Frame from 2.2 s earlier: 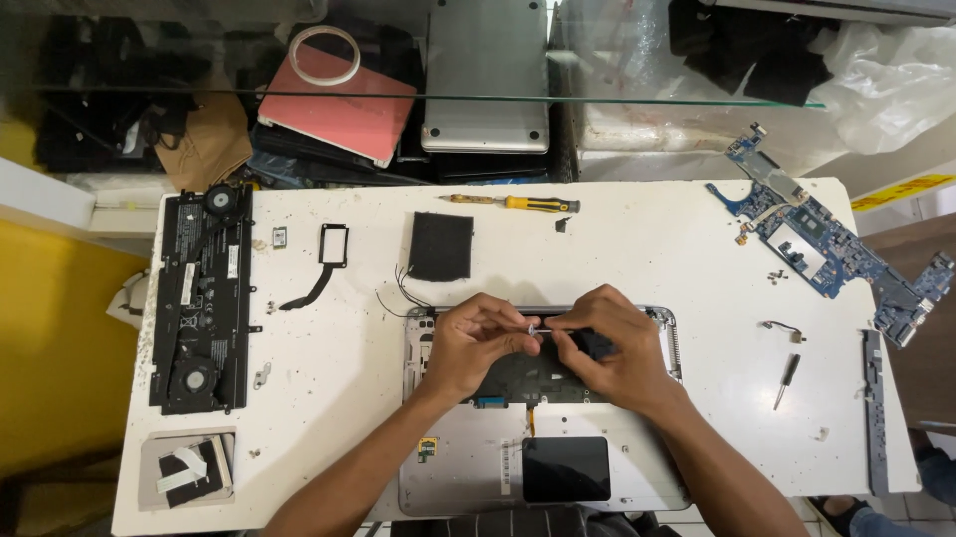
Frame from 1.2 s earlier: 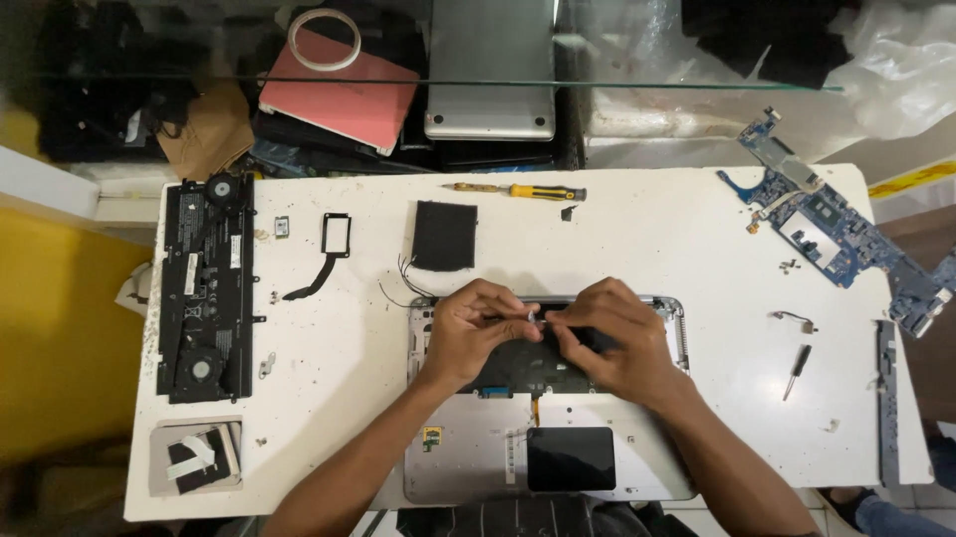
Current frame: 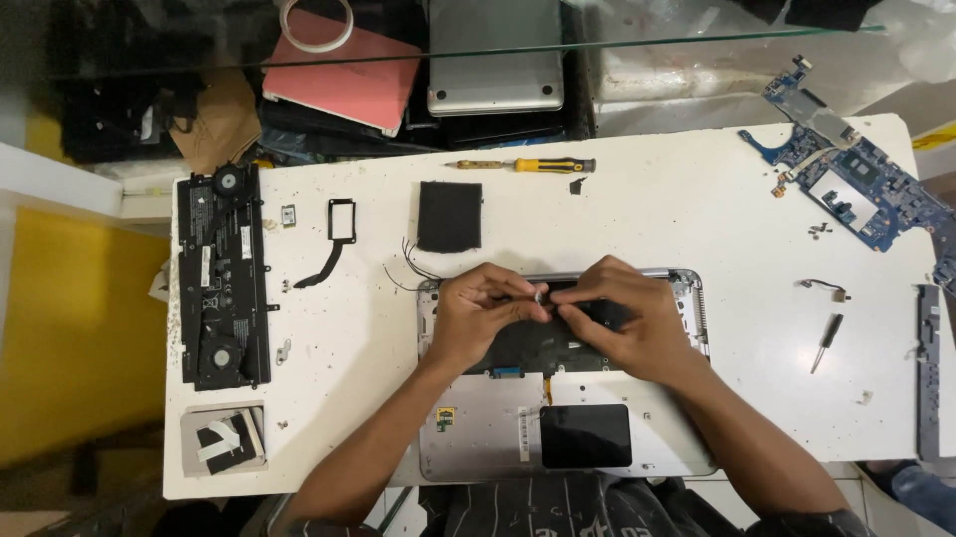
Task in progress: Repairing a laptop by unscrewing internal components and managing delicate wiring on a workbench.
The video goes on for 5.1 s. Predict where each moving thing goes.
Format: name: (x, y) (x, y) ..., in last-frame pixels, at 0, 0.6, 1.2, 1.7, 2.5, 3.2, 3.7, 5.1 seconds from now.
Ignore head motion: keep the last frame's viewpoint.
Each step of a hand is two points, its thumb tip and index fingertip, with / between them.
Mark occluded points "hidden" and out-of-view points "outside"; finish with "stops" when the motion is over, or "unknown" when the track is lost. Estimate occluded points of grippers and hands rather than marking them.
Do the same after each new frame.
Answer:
thin antenna wire: (397, 283) (397, 283) (397, 283) (397, 283) (397, 294) (396, 303) (405, 302) (409, 290)
left hand: (545, 311)/(532, 291) (472, 277)/(478, 258) (447, 291)/(451, 282) (452, 301)/(456, 306) (399, 277)/(400, 283) (407, 309)/(393, 278) (417, 312)/(400, 291) (420, 302)/(404, 291)
right hand: (559, 308)/(555, 299) (562, 300)/(551, 289) (582, 286)/(573, 297) (514, 273)/(510, 319) (434, 298)/(439, 294) (439, 295)/(442, 294) (442, 297)/(441, 290) (455, 315)/(431, 298)

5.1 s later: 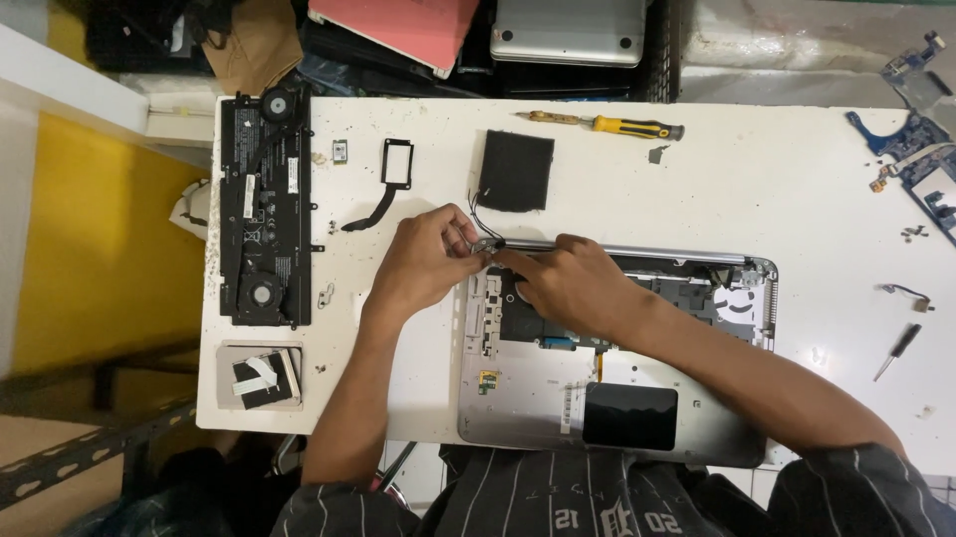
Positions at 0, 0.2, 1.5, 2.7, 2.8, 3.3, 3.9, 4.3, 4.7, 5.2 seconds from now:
yellow-handled screwdriver: (600, 124) (600, 124) (600, 124) (600, 124) (600, 124) (600, 124) (600, 124) (600, 124) (601, 125) (602, 223)
open silver laptop chassis: (615, 354) (615, 354) (615, 354) (620, 353) (630, 356) (652, 367) stops
thin antenna wire: (476, 246) (476, 246) (478, 244) (483, 250) (490, 255) (514, 273) (518, 265) (508, 271) (501, 263) hidden
left hand: (490, 260)/(472, 247) (493, 257)/(471, 246) (488, 259)/(473, 243) (481, 280)/(492, 246) (486, 287)/(497, 249) (514, 304)/(524, 264) (498, 274)/(505, 257) (493, 264)/(509, 245) (492, 217)/(495, 203) (553, 232)/(552, 222)
right hand: (526, 279)/(501, 257) (528, 279)/(500, 259) (535, 282)/(500, 262) (654, 271)/(641, 257) (660, 271)/(647, 260) (671, 277)/(661, 262) (653, 238)/(652, 224) (632, 225)/(638, 203) (633, 135)/(635, 120) (642, 242)/(638, 220)

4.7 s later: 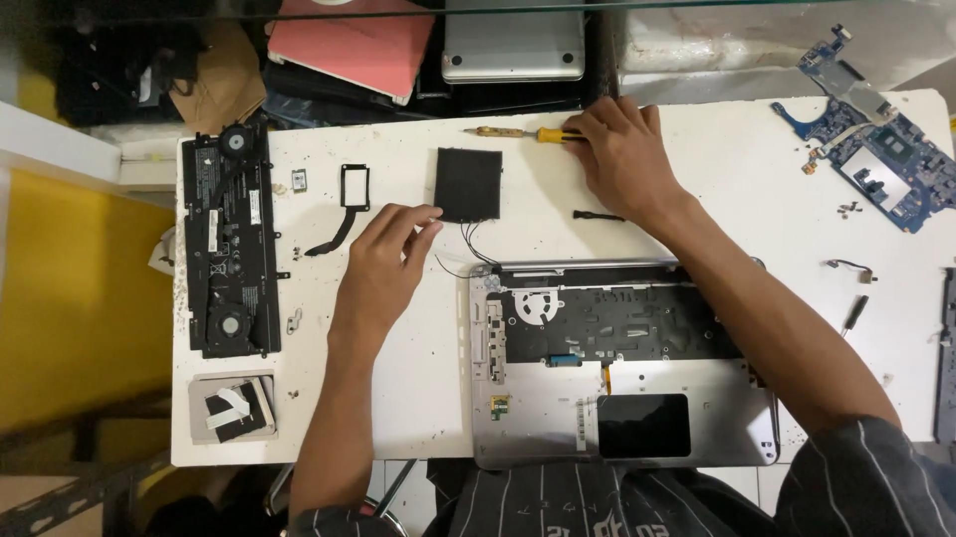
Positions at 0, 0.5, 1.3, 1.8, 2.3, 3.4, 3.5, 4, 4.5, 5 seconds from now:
yellow-handled screwdriver: (544, 136) (546, 226) (567, 256) (589, 256) (596, 241) (589, 262) (589, 263) (580, 271) (584, 270) (569, 267)
thin antenna wire: (450, 272) hidden hidden hidden hidden (447, 244) (447, 243) hidden hidden hidden
left hand: (435, 228)/(438, 214) (490, 236)/(484, 226) (465, 249)/(465, 241) (457, 252)/(467, 248) (488, 267)/(484, 266) (492, 285)/(492, 273) (493, 286)/(493, 270) (485, 284)/(481, 275) (483, 280)/(463, 270) (485, 279)/(464, 261)
right hand: (569, 141)/(571, 128) (577, 239)/(571, 218) (602, 276)/(588, 254) (627, 265)/(614, 244) (633, 260)/(634, 234) (620, 270)/(620, 252) (620, 271)/(619, 253) (605, 276)/(609, 264) (614, 259)/(612, 251) (603, 252)/(600, 245)

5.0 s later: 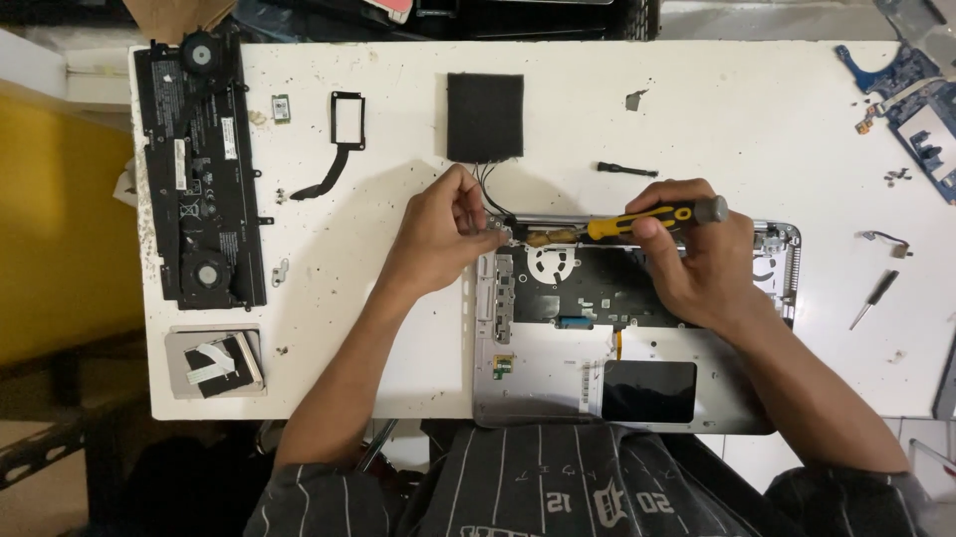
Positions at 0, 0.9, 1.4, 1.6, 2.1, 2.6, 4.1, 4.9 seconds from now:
yellow-handled screwdriver: (600, 228) (563, 233) (542, 239) (527, 239) (508, 241) (504, 232) (569, 225) (584, 227)
left hand: (503, 237)/(479, 215) (501, 242)/(476, 218) (502, 241)/(475, 219) (498, 239)/(470, 219) (495, 240)/(470, 218) (503, 239)/(471, 219) (499, 234)/(499, 235) (497, 239)/(506, 231)
right hand: (650, 216)/(644, 206) (579, 232)/(584, 215) (557, 248)/(561, 230) (527, 262)/(520, 222) (516, 248)/(524, 230) (560, 223)/(531, 231) (597, 252)/(592, 222) (616, 253)/(607, 232)

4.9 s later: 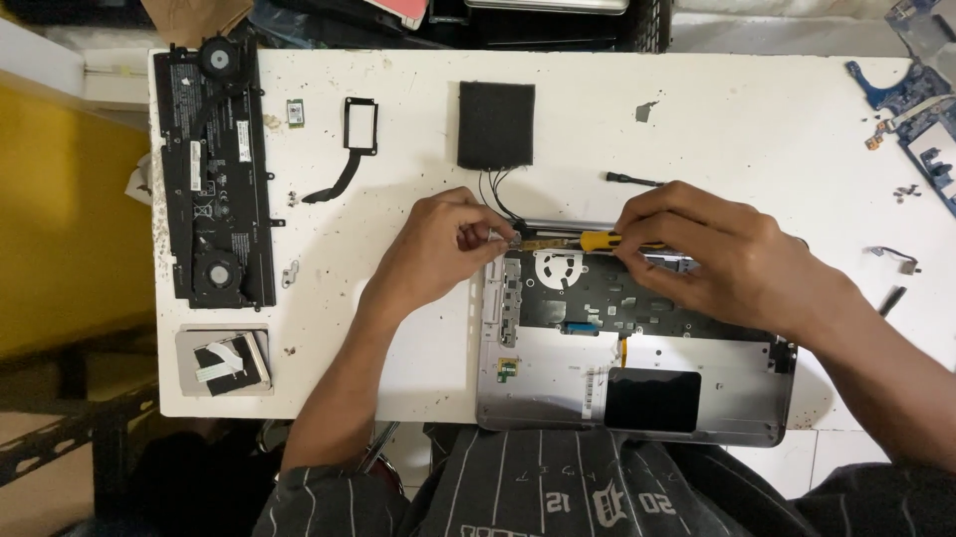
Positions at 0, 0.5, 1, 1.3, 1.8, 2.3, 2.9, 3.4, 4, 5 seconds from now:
yellow-handled screwdriver: (595, 240) (627, 240) (639, 241) (641, 239) (648, 232) (643, 210) (629, 189) stops
small black screwdriver: (890, 303) (890, 303) (890, 303) (890, 303) (890, 303) (890, 303) (912, 289) (925, 281) (656, 327) (615, 302)
left hand: (506, 247)/(515, 239) (519, 257)/(523, 244) (523, 247)/(521, 234) (526, 249)/(527, 234) (526, 238)/(532, 227) (551, 247)/(563, 233) (591, 274)/(606, 260) (585, 281)/(602, 258) (581, 299)/(595, 283) (563, 294)/(572, 277)
right hand: (625, 266)/(617, 245) (660, 259)/(677, 248) (674, 258)/(692, 254) (672, 259)/(692, 252) (680, 254)/(703, 245) (680, 228)/(697, 214) (879, 247)/(900, 258) (916, 289)/(923, 299) (678, 332)/(686, 322) (627, 306)/(629, 294)

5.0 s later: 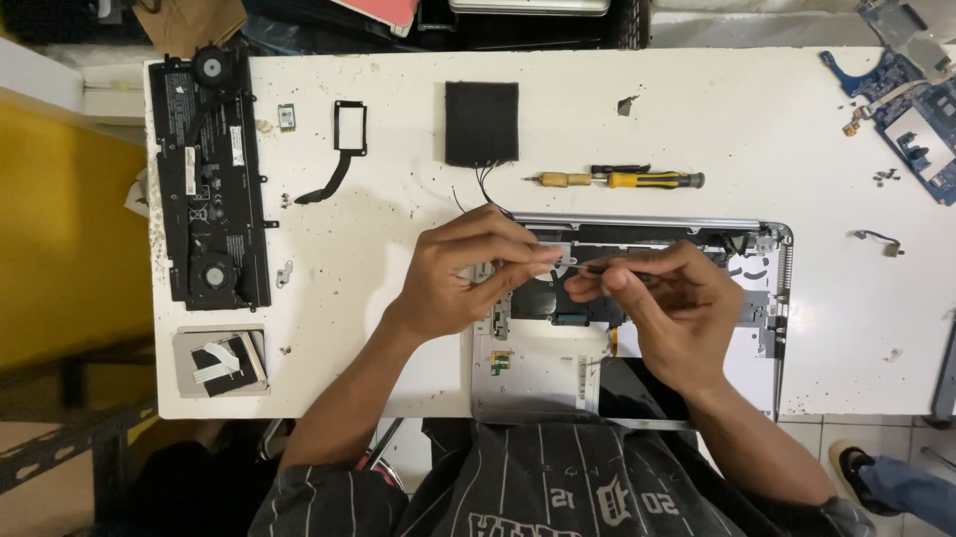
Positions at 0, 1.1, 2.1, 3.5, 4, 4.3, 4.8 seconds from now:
small black screwdriver: (589, 268) (579, 242) (580, 241) (577, 228) (515, 233) stops
left hand: (545, 271)/(553, 255) (502, 253)/(505, 246) (501, 243)/(493, 239) (489, 256)/(489, 256) (486, 253)/(480, 247) stops
right hand: (606, 281)/(609, 269) (611, 215)/(598, 215) (596, 229)/(593, 222) (582, 237)/(585, 221) (525, 217)/(521, 212) (523, 218)/(517, 215) (520, 220)/(514, 217)

